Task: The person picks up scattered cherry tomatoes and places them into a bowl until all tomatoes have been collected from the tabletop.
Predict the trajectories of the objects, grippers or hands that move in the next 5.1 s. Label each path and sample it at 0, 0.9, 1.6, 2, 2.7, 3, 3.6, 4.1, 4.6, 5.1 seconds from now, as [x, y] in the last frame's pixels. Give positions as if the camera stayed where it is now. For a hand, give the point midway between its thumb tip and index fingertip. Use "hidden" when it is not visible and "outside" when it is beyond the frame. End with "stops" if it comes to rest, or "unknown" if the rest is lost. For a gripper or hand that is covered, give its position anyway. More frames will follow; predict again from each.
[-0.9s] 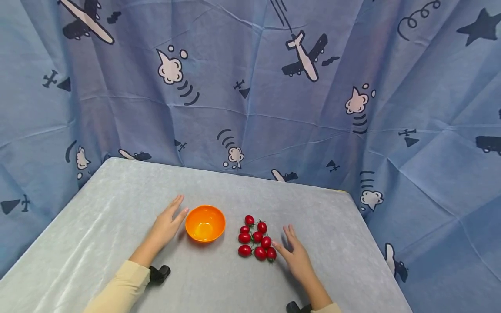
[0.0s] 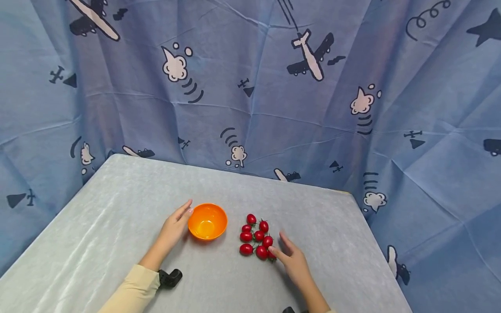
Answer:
red cherry tomato: [272, 256] [272, 256] [273, 251] [273, 251] [274, 249] [276, 244] [268, 238] [259, 231] [253, 228] [243, 225]
right hand: [283, 237] [280, 244] [279, 248] [278, 248] [283, 247] [284, 241] [276, 235] [267, 229] [261, 225] [252, 223]

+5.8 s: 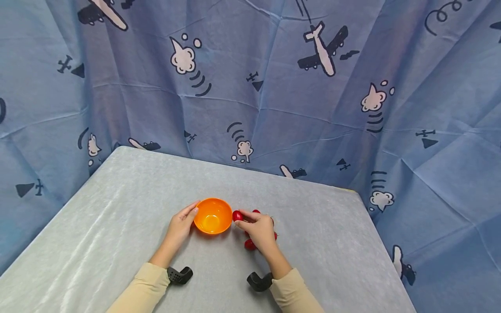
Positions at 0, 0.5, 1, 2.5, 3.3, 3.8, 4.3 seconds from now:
red cherry tomato: [237, 216] [227, 214] [221, 212] [206, 211] [205, 216] [203, 219] [204, 221]
right hand: [245, 215] [235, 212] [229, 210] [214, 211] [213, 215] stops

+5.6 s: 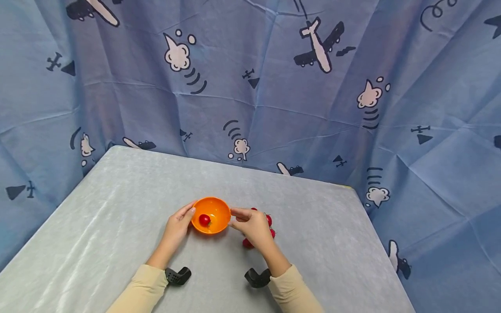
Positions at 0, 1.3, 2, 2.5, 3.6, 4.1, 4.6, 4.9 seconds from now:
right hand: [238, 216] [268, 224] [274, 232] [273, 236] [271, 244] [270, 244] [271, 240] [269, 235]

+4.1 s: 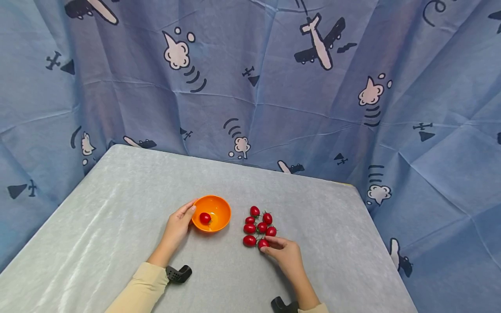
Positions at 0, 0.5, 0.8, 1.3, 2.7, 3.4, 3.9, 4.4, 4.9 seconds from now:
red cherry tomato: [263, 244] [264, 241] [262, 237] [254, 229] [237, 218] [232, 215] [230, 214] [225, 212] [220, 209]
right hand: [270, 242] [271, 239] [269, 234] [261, 227] [245, 216] [240, 213] [238, 213] [233, 211] [227, 208]

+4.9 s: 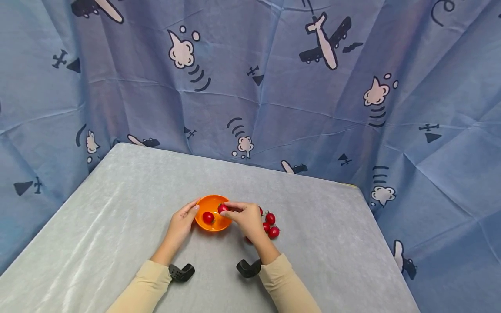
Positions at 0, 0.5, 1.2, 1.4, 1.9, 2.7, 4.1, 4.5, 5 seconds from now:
red cherry tomato: [223, 209] [217, 207] [212, 205] [212, 205] [210, 205] [208, 207] [212, 213] stops
right hand: [230, 208] [225, 206] [221, 204] [220, 204] [218, 204] [216, 205] [234, 207] [250, 211] [262, 218]

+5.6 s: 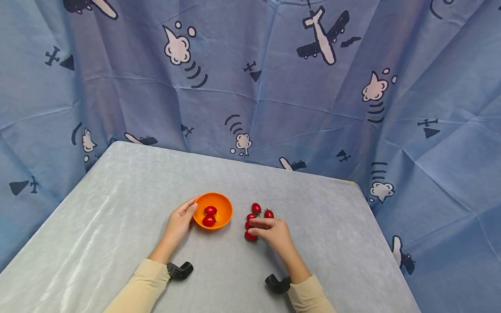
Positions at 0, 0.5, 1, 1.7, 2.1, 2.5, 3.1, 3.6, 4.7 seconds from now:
red cherry tomato: [250, 236] [250, 236] [249, 237] [245, 232] [238, 225] [229, 216] [219, 212] [212, 210] [203, 213]
right hand: [258, 225] [258, 230] [257, 235] [253, 231] [246, 223] [237, 216] [227, 209] [220, 207] [211, 210]

